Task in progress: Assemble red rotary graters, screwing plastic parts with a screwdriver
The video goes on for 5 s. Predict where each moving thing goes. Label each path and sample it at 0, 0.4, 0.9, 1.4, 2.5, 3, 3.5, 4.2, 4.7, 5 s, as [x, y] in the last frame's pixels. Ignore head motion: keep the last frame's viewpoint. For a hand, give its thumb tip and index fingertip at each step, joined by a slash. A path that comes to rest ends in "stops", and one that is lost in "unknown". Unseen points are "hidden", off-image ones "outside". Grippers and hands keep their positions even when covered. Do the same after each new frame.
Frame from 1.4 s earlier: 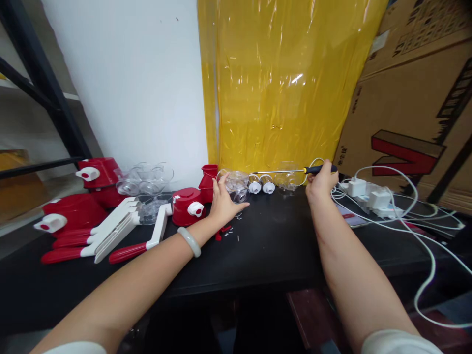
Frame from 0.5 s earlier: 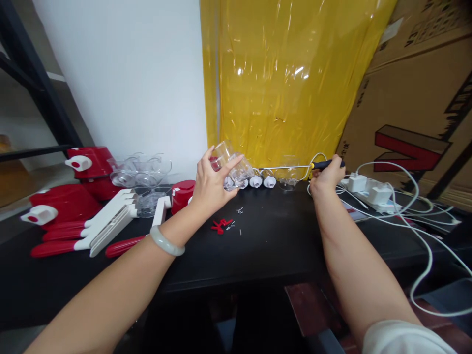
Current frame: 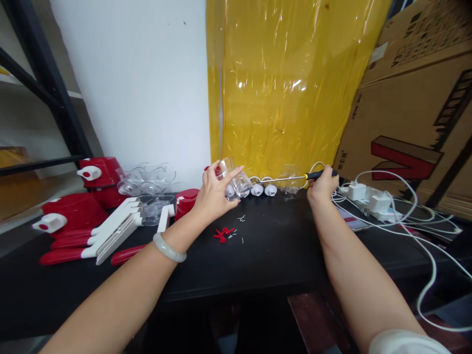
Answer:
black and yellow screwdriver: [303, 177] [302, 178] [302, 179] [300, 179] [296, 179] [293, 176] [291, 178] [290, 180] [291, 181] [289, 178]
clear plastic grater housing: [235, 180] [236, 183] [236, 183] [239, 186] [239, 188] [237, 188] [236, 197] stops
left hand: [237, 200]/[241, 168] [237, 202]/[244, 171] [236, 202]/[244, 172] [236, 204]/[249, 177] [238, 208]/[248, 179] [239, 209]/[245, 176] [240, 212]/[240, 177] [240, 214]/[242, 184] stops
right hand: [328, 166]/[327, 170] [326, 165]/[326, 171] [327, 165]/[326, 171] [324, 164]/[324, 169] [316, 161]/[318, 167] [316, 160]/[317, 161] [313, 160]/[311, 165] [312, 159]/[311, 162] [321, 160]/[312, 165] [311, 160]/[311, 164]

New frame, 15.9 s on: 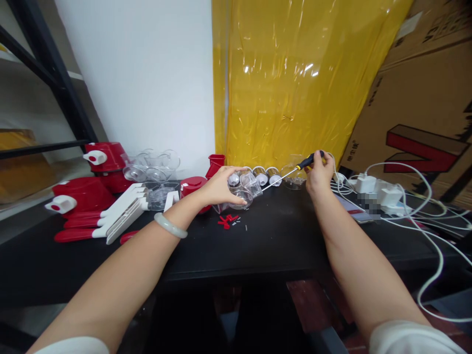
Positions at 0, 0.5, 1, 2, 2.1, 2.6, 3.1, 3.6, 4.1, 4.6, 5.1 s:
left hand: [245, 204]/[247, 170] [244, 203]/[246, 171] [244, 202]/[247, 171] [245, 203]/[247, 172] [245, 204]/[247, 172] [247, 204]/[249, 172] [252, 208]/[252, 173] stops
right hand: [320, 152]/[321, 153] [318, 151]/[321, 152] [326, 150]/[322, 153] [321, 153]/[321, 152] [322, 152]/[322, 152] [322, 151]/[326, 151] [326, 148]/[331, 146] [323, 153]/[329, 152] [322, 152]/[328, 153] [331, 153]/[328, 151] [335, 150]/[331, 149]

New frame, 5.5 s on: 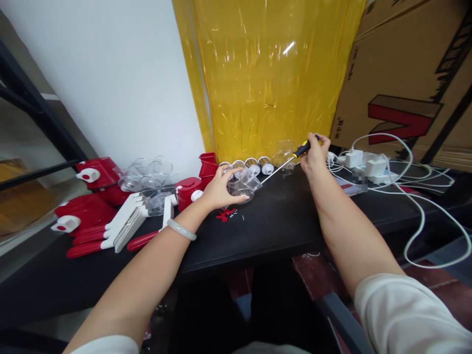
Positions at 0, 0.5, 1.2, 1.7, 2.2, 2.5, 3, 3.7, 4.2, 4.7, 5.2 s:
right hand: [311, 132]/[315, 136] [310, 131]/[310, 131] [311, 131]/[309, 132] [311, 132]/[311, 134] [310, 133]/[311, 134] [308, 133]/[311, 133] [305, 133]/[307, 129] [309, 133]/[310, 134] stops

